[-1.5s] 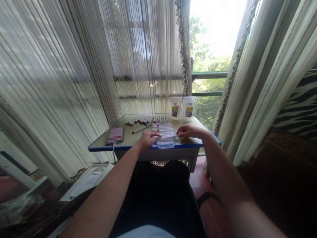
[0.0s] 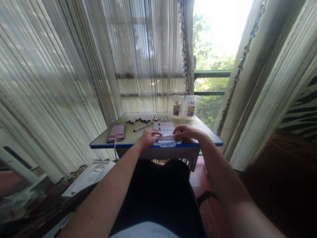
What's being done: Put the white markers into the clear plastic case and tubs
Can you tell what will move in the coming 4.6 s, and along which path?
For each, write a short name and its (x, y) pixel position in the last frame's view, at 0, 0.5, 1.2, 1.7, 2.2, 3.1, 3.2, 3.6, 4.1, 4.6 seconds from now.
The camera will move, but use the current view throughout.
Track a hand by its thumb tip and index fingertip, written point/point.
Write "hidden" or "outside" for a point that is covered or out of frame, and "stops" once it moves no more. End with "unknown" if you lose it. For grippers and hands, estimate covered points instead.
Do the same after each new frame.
left hand: (157, 137)/(162, 136) (158, 137)/(161, 136) (159, 138)/(159, 137) (158, 138)/(159, 137) (158, 138)/(159, 137) (158, 138)/(160, 137) (158, 138)/(161, 137) (158, 138)/(160, 138) (158, 137)/(160, 137) (148, 127)/(151, 125)

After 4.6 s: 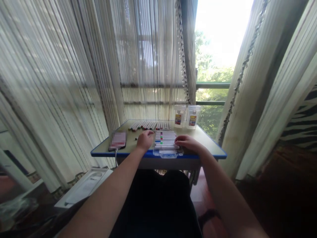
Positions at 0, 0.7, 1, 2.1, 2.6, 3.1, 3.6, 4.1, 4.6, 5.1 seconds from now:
white marker: (144, 136) (148, 132) (171, 136) (163, 135) (164, 140) (172, 146) (176, 148) (176, 148) (173, 148) (171, 148)
left hand: (151, 136)/(154, 133) (153, 132)/(155, 131) (167, 140)/(169, 137) (171, 139)/(167, 138) (158, 140)/(156, 137) (158, 142)/(157, 140) (158, 145)/(157, 142) stops
right hand: (175, 143)/(175, 144) (180, 137)/(181, 140) (179, 140)/(177, 137) (168, 143)/(169, 141) (175, 144)/(174, 142) (186, 146)/(184, 144) (187, 145)/(186, 144) (186, 146)/(186, 145) (185, 147)/(184, 146) (181, 148)/(180, 146)

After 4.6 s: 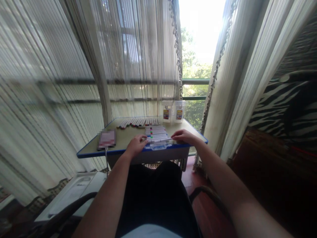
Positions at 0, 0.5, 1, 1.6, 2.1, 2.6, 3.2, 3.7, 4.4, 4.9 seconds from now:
right hand: (172, 139)/(171, 139) (169, 140)/(168, 139) (166, 141)/(165, 140) (167, 140)/(165, 139) (168, 140)/(166, 140) (168, 140)/(166, 139) (168, 140)/(167, 140) (168, 139)/(167, 141) (168, 139)/(168, 140) (168, 136)/(168, 135)

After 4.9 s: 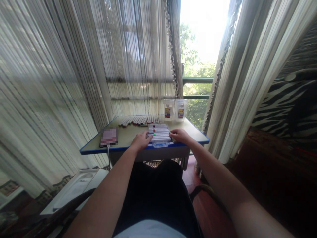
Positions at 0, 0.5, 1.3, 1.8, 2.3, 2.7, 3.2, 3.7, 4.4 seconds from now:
white marker: hidden (149, 125) (149, 125) (151, 123) (151, 122) (150, 122) (153, 119) (159, 127) (160, 125)
left hand: (152, 136)/(150, 133) (149, 129)/(150, 132) (146, 128)/(145, 128) (144, 127)/(145, 128) (146, 127)/(147, 128) (147, 128)/(147, 129) (149, 123)/(150, 123) (154, 131)/(153, 129) (151, 128)/(152, 128)
right hand: (170, 135)/(169, 134) (175, 133)/(173, 134) (175, 132)/(174, 134) (173, 130)/(174, 134) (173, 130)/(173, 133) (174, 130)/(174, 133) (173, 126)/(174, 125) (170, 130)/(168, 129) (167, 128)/(167, 127)

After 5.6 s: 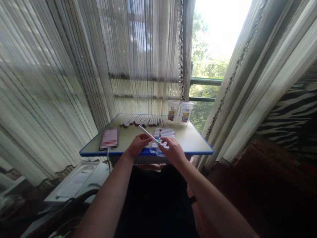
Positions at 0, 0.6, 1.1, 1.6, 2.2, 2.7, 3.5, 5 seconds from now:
white marker: (150, 136) (162, 138) (171, 149) (167, 149) (166, 149) (165, 150) (164, 150) (165, 148)
left hand: (154, 138)/(153, 138) (154, 137)/(154, 135) (159, 143)/(158, 142) (158, 145)/(158, 143) (158, 145)/(158, 141) (157, 144)/(158, 143) (156, 144)/(158, 143) (157, 141)/(156, 140)
right hand: (159, 146)/(159, 140) (175, 141)/(172, 142) (184, 147)/(181, 149) (180, 149)/(177, 149) (178, 149)/(175, 149) (177, 149)/(175, 149) (173, 151)/(171, 150) (174, 144)/(175, 136)

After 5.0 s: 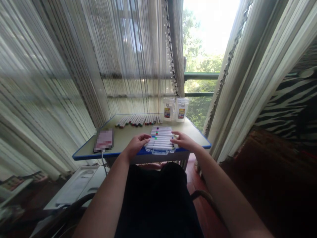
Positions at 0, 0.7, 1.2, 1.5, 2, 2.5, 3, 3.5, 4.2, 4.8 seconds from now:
clear plastic marker case: (161, 139) (161, 139) (161, 139) (161, 139) (163, 137) (164, 134) (163, 133) (163, 135) (167, 142) (166, 143)
left hand: (152, 139)/(152, 138) (155, 147)/(156, 141) (154, 130)/(152, 130) (156, 125)/(155, 127) (158, 128)/(156, 128) unknown
right hand: (171, 141)/(171, 133) (169, 161)/(165, 144) (163, 158)/(159, 151) (164, 157)/(160, 152) (167, 154)/(163, 151) (167, 154)/(163, 151) (169, 153)/(165, 150) (174, 132)/(175, 126) (176, 134)/(175, 131) (180, 137)/(173, 133)

